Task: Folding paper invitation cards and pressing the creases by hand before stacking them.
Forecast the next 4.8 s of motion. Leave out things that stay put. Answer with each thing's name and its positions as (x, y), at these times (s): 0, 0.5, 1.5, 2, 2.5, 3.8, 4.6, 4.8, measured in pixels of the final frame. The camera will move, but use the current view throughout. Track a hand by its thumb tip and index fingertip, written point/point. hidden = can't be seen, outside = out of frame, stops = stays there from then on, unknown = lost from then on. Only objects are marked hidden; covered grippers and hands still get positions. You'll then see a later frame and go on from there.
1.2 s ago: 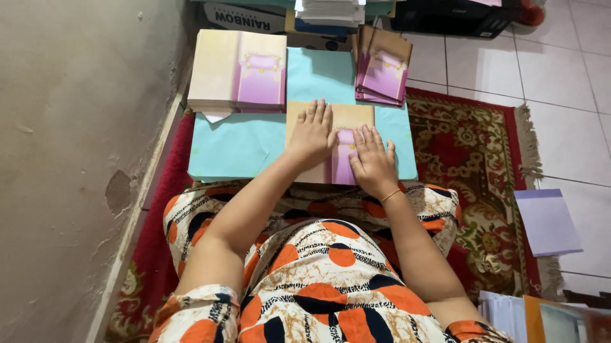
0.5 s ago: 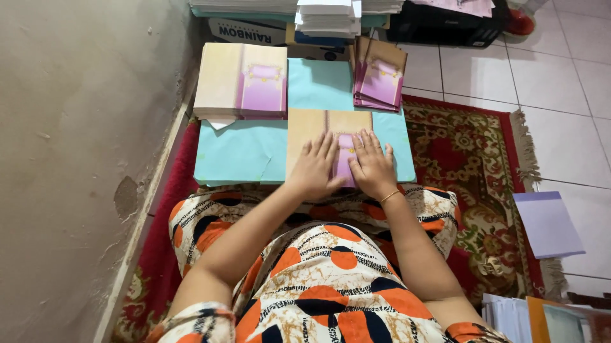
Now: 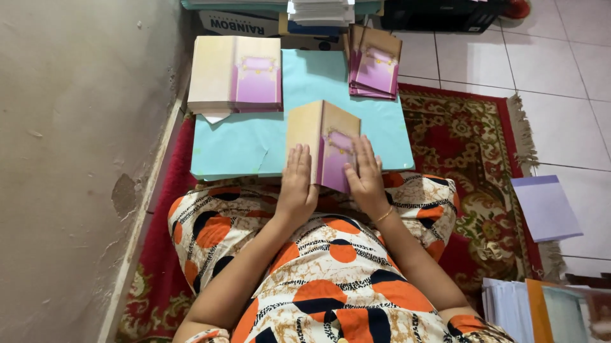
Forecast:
left hand: (312, 186)/(308, 147) (317, 174)/(313, 142) (328, 149)/(318, 123) (327, 154)/(317, 127) (329, 147)/(320, 120) (329, 154)/(320, 126) (323, 148)/(313, 123) (322, 149)/(313, 124)
right hand: (345, 165)/(353, 136) (328, 174)/(342, 137) (331, 151)/(333, 129) (331, 154)/(334, 129) (332, 152)/(333, 129) (332, 152)/(335, 128) (324, 125)/(328, 103) (325, 153)/(327, 131)

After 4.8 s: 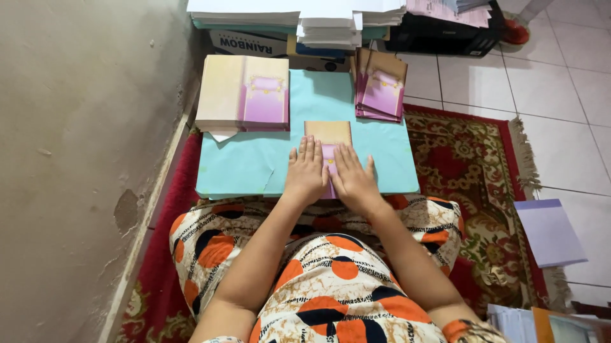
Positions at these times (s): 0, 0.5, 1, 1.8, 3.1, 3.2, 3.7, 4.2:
right hand: (331, 173)/(333, 150) (332, 163)/(336, 142) (331, 153)/(336, 131) (335, 178)/(337, 155) (331, 150)/(335, 128) (332, 147)/(335, 125) (333, 147)/(338, 126) (332, 194)/(343, 160)

